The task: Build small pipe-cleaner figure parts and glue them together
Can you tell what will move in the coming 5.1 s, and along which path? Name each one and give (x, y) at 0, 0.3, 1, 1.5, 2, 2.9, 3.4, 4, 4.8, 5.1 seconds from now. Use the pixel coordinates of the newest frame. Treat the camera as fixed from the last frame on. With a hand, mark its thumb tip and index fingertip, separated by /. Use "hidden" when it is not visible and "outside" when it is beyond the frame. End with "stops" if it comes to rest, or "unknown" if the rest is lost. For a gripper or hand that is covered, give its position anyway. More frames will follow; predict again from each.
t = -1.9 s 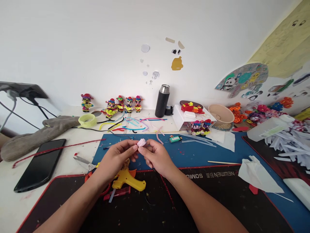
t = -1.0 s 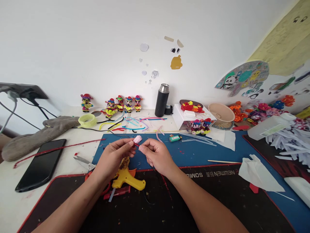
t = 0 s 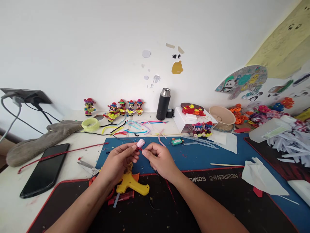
left hand: (139, 146)/(139, 146) (139, 146)/(139, 146) (140, 145)/(140, 146) (139, 147)/(140, 147) (139, 147)/(140, 147) (141, 148)/(141, 149) (142, 150)/(141, 153) (144, 149)/(144, 154) (146, 152)/(146, 149) (141, 148)/(143, 148)
right hand: (142, 150)/(145, 155) (141, 150)/(145, 155) (143, 151)/(145, 156) (141, 152)/(144, 157) (141, 152)/(144, 157) (142, 151)/(145, 155) (142, 151)/(145, 155) (141, 153)/(143, 151) (142, 152)/(143, 151) (139, 155)/(139, 153)

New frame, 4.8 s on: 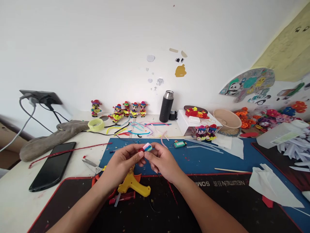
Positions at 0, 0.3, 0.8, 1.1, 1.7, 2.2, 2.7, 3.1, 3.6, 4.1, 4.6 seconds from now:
pink pipe-cleaner figure head with red stem: (146, 148) (144, 149) (142, 153) (141, 153) (143, 152) (142, 152) (144, 148) stops
left hand: (147, 151)/(148, 149) (143, 147)/(145, 148) (139, 153)/(143, 151) (139, 153)/(141, 150) (142, 151)/(143, 149) (147, 153)/(144, 150) (145, 149)/(146, 141) (147, 150)/(148, 144) (147, 151)/(146, 150) (147, 150)/(143, 152) (144, 149)/(141, 154)
right hand: (144, 152)/(145, 151) (141, 154)/(141, 153) (145, 148)/(142, 151) (144, 150)/(142, 155) (142, 151)/(145, 156) (143, 151)/(146, 157) (146, 148)/(149, 154) (148, 147)/(151, 153) (148, 147)/(152, 153) (147, 147)/(150, 155) (145, 147)/(147, 155)

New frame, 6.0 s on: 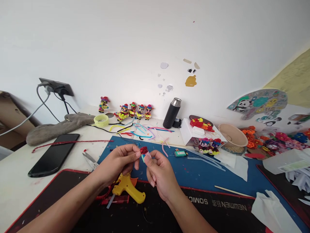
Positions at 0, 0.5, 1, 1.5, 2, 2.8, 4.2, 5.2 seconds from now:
left hand: (144, 152)/(140, 157) (144, 152)/(141, 157) (144, 153)/(141, 157) (144, 152)/(139, 158) (143, 154)/(137, 160) (144, 152)/(144, 150) (144, 152)/(141, 156) (143, 155)/(146, 153)

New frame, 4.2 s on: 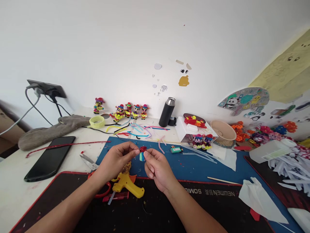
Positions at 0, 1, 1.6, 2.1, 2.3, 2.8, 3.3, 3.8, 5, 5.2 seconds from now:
right hand: (144, 150)/(145, 156) (143, 153)/(145, 158) (145, 150)/(143, 160) (138, 155)/(140, 166) (138, 154)/(139, 167) (142, 152)/(139, 163) (139, 155)/(136, 164) (136, 160)/(139, 166) (140, 153)/(137, 160) (141, 153)/(138, 160)

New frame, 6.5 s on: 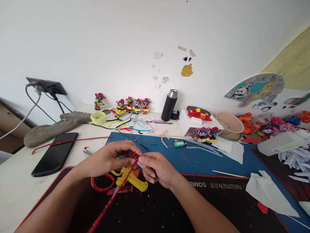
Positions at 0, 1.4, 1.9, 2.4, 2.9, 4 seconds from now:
pink pipe-cleaner figure head with red stem: (139, 161) (142, 150) (141, 149) (137, 143) (124, 130) (123, 131)
left hand: (137, 160)/(142, 159) (141, 150)/(142, 148) (141, 149)/(141, 148) (136, 144)/(135, 141) (124, 131)/(124, 130) (120, 131)/(123, 129)
right hand: (138, 157)/(144, 167) (148, 146)/(144, 148) (148, 145)/(144, 148) (147, 147)/(142, 147) (123, 180)/(126, 173) (132, 191)/(138, 177)

